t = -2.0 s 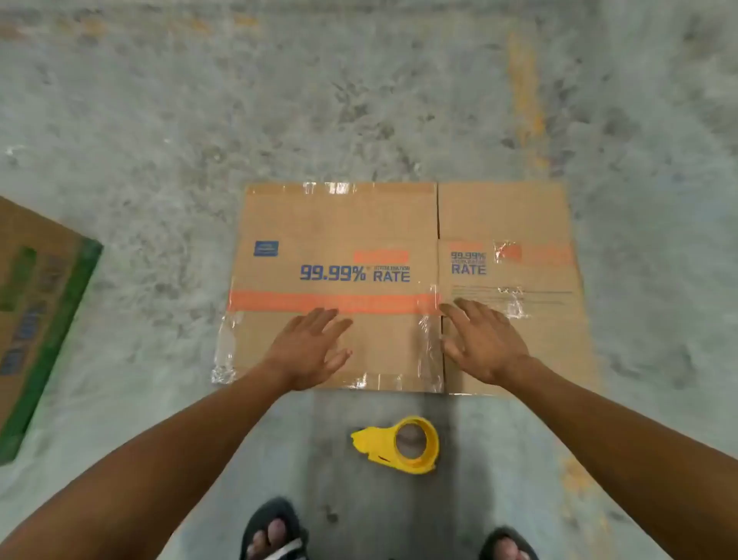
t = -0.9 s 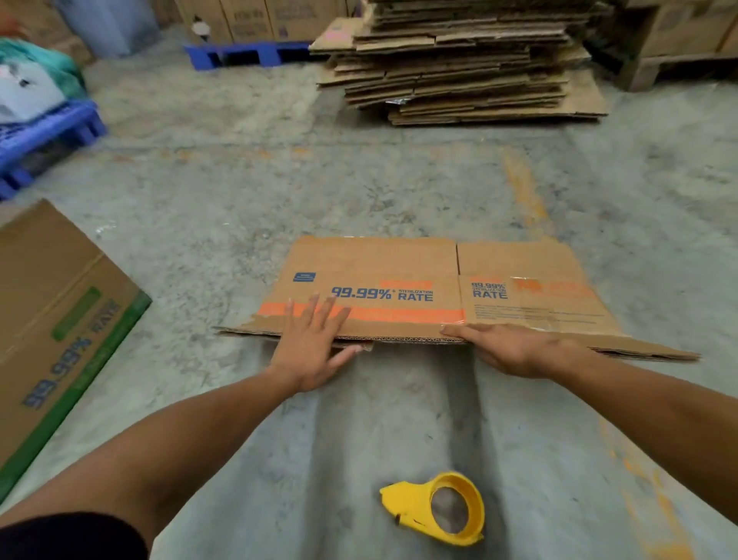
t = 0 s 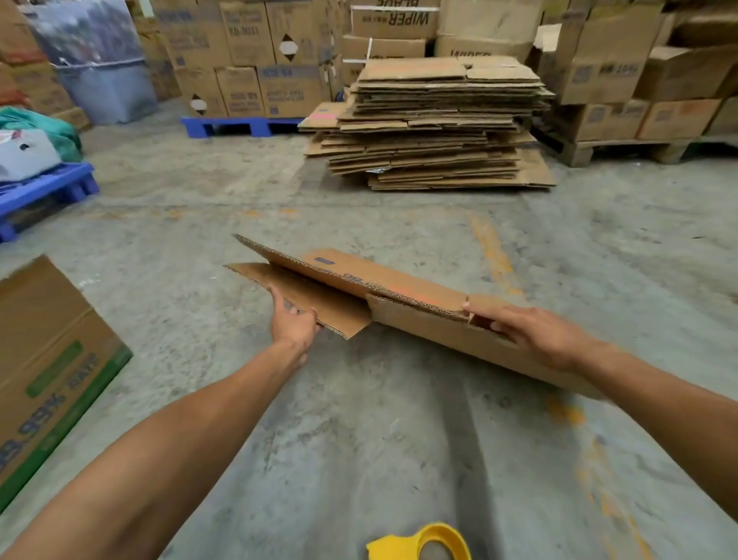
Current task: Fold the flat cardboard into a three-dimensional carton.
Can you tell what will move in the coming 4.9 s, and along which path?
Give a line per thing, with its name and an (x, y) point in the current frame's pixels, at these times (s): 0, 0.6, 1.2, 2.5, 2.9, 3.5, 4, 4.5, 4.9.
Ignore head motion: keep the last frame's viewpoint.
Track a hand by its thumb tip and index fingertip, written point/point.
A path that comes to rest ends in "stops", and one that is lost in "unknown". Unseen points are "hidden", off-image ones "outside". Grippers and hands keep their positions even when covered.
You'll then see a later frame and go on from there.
brown cardboard carton with orange stripe: (398, 306) (431, 259) (413, 238) (417, 239) (423, 257) (429, 294) (429, 317) (427, 293) (438, 296)
left hand: (315, 312)/(267, 283) (302, 222)/(263, 188) (284, 177)/(287, 158) (364, 249)/(348, 216) (362, 263)/(353, 250) (355, 301)/(345, 287) (376, 300)/(366, 276) (368, 295)/(389, 295) (366, 233)/(364, 206)
right hand: (500, 323)/(462, 302) (539, 228)/(517, 181) (508, 155)/(510, 104) (478, 246)/(489, 240) (492, 259)/(502, 246) (505, 316)/(523, 290) (456, 215)/(455, 203) (438, 239)/(456, 249) (460, 171)/(469, 211)

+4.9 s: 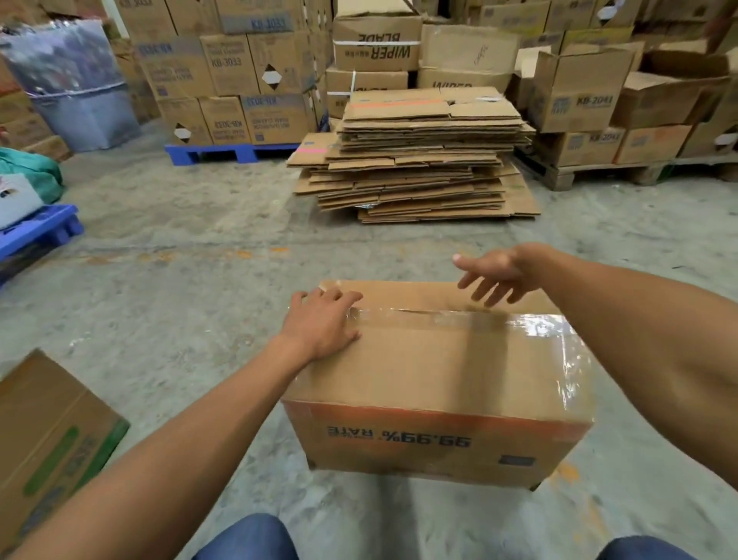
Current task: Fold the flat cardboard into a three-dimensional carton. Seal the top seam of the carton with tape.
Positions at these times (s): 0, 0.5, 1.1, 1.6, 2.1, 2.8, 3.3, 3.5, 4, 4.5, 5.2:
brown cardboard carton with orange stripe: (436, 383) (433, 380) (425, 402) (432, 414) stops
yellow tape dispenser with clear tape: hidden hidden outside outside outside outside (449, 389) (468, 373) (494, 371) (506, 385) (415, 349)
left hand: (364, 330)/(360, 297) (350, 345)/(337, 327) (337, 370)/(320, 347) (354, 361)/(343, 333) (353, 358)/(345, 343) (349, 370)/(352, 347) (372, 341)/(376, 344) (389, 303)/(414, 352) (440, 345)/(445, 358) (447, 382)/(446, 380) (290, 328)/(292, 333)
right hand: (452, 262)/(462, 292) (503, 335)/(508, 316) (489, 354)/(498, 339) (344, 552)/(328, 544) outside (350, 558)/(329, 529) (451, 348)/(417, 332) (479, 338)/(438, 314) (509, 341)/(464, 315) (516, 361)/(469, 332) (399, 332)/(381, 320)

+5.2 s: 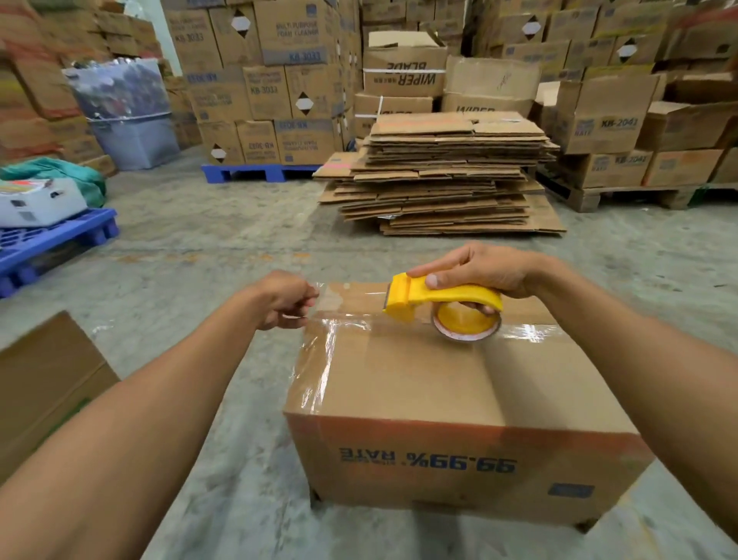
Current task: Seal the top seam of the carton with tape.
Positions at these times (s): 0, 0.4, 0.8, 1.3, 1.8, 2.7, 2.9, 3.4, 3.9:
yellow tape dispenser with clear tape: (446, 305) (410, 311) (406, 316) (405, 319) (406, 317) (525, 321) (529, 321) (654, 323) (661, 329)
left hand: (314, 291)/(317, 294) (299, 307)/(298, 312) (300, 329)/(301, 329) (281, 344)/(282, 346) (358, 341)/(347, 310) (446, 346)/(439, 313) (462, 347)/(449, 317) (464, 347)/(448, 315) (589, 360)/(557, 320)
right hand: (430, 284)/(410, 277) (385, 297)/(375, 292) (382, 303)/(372, 300) (381, 306)/(371, 303) (379, 309)/(369, 305) (485, 317)/(469, 311) (488, 318)/(470, 313) (620, 321)/(590, 313) (627, 323)/(596, 315)

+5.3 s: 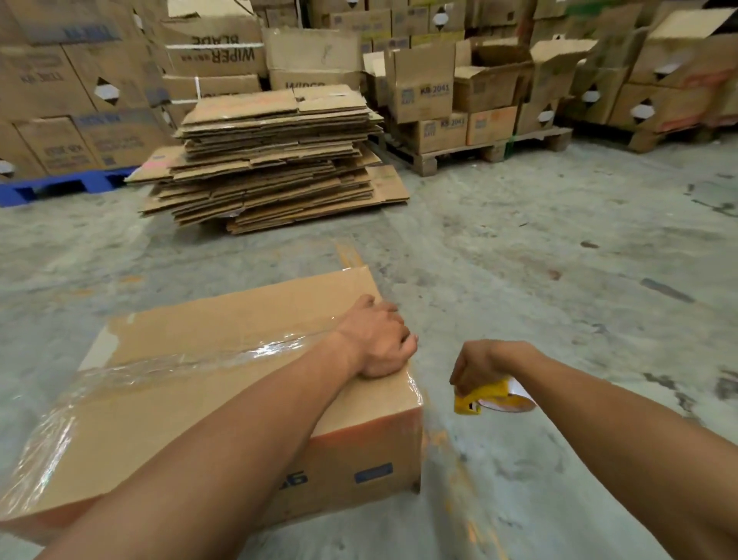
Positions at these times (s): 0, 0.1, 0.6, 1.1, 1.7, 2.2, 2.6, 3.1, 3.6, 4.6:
yellow tape dispenser with clear tape: (492, 397) (481, 376) (408, 289) (377, 319) (382, 321) (383, 332) (404, 382) (410, 354) (398, 352) (385, 359)
left hand: (416, 331)/(393, 342) (419, 333)/(393, 345) (312, 273)/(315, 286) (308, 266)/(314, 317) (317, 301)/(331, 316) (330, 319)/(318, 321) (167, 352)/(170, 350) (281, 251)/(286, 257) (348, 251)/(345, 257) (336, 266)/(343, 262)
right hand: (459, 393)/(454, 381) (445, 362)/(444, 352) (413, 254)/(405, 242) (375, 272)/(356, 258) (382, 275)/(361, 261) (378, 287)/(358, 274) (384, 346)/(369, 327) (383, 307)/(379, 299) (385, 306)/(388, 301) (376, 312)/(383, 307)

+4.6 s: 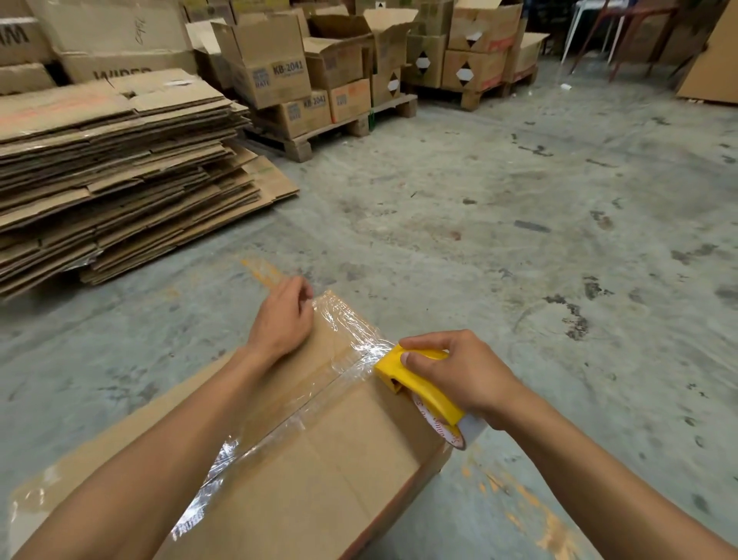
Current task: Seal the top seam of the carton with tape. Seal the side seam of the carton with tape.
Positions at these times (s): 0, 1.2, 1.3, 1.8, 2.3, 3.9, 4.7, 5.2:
brown cardboard carton with orange stripe: (271, 445) (271, 445) (271, 445) (271, 445) (271, 445) (259, 488) (349, 429) (383, 421)
yellow tape dispenser with clear tape: (429, 393) (427, 395) (426, 395) (487, 458) (507, 488) outside outside outside
left hand: (303, 302)/(310, 296) (356, 323)/(363, 296) (367, 336)/(380, 306) (373, 351)/(393, 323) (438, 408)/(454, 376) outside/(336, 466) outside/(272, 554) (467, 550)/(454, 506)
right hand: (403, 350)/(399, 340) (403, 352)/(398, 344) (402, 353)/(398, 343) (450, 412)/(440, 395) (477, 443)/(463, 423) outside outside outside/(458, 499)

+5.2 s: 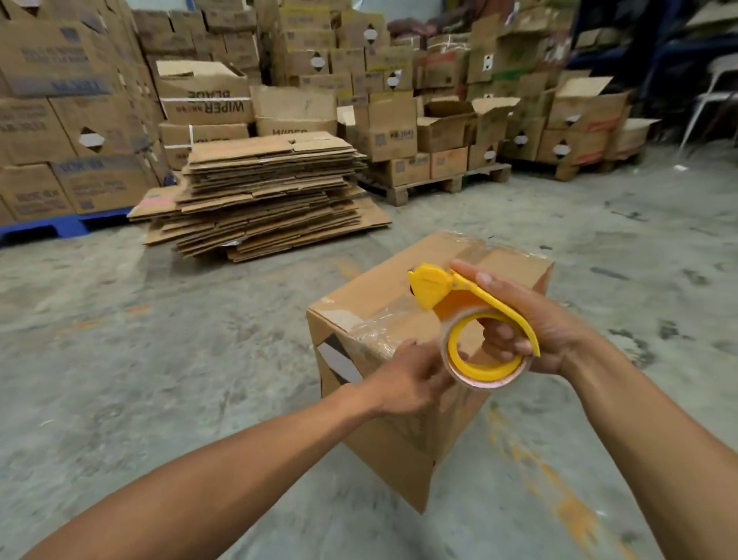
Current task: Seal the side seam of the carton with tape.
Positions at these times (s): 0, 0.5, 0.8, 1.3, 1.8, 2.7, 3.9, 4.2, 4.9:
yellow tape dispenser with clear tape: (475, 326) (522, 345) (519, 357) (508, 363) (408, 324) (413, 331) (414, 337) (461, 362) (493, 408)
left hand: (458, 373)/(456, 361) (451, 298)/(458, 336) (446, 336)/(452, 346) (319, 300)/(324, 306) (303, 280)/(307, 288) (328, 312)/(329, 315) (360, 309)/(378, 298) (361, 316)/(377, 301) (447, 352)/(466, 333)
right hand: (479, 273)/(444, 265) (537, 298)/(484, 286) (524, 309)/(477, 302) (492, 330)/(469, 318) (384, 298)/(379, 288) (390, 303)/(385, 296) (388, 308)/(386, 301) (429, 331)/(423, 324) (474, 368)/(463, 353)

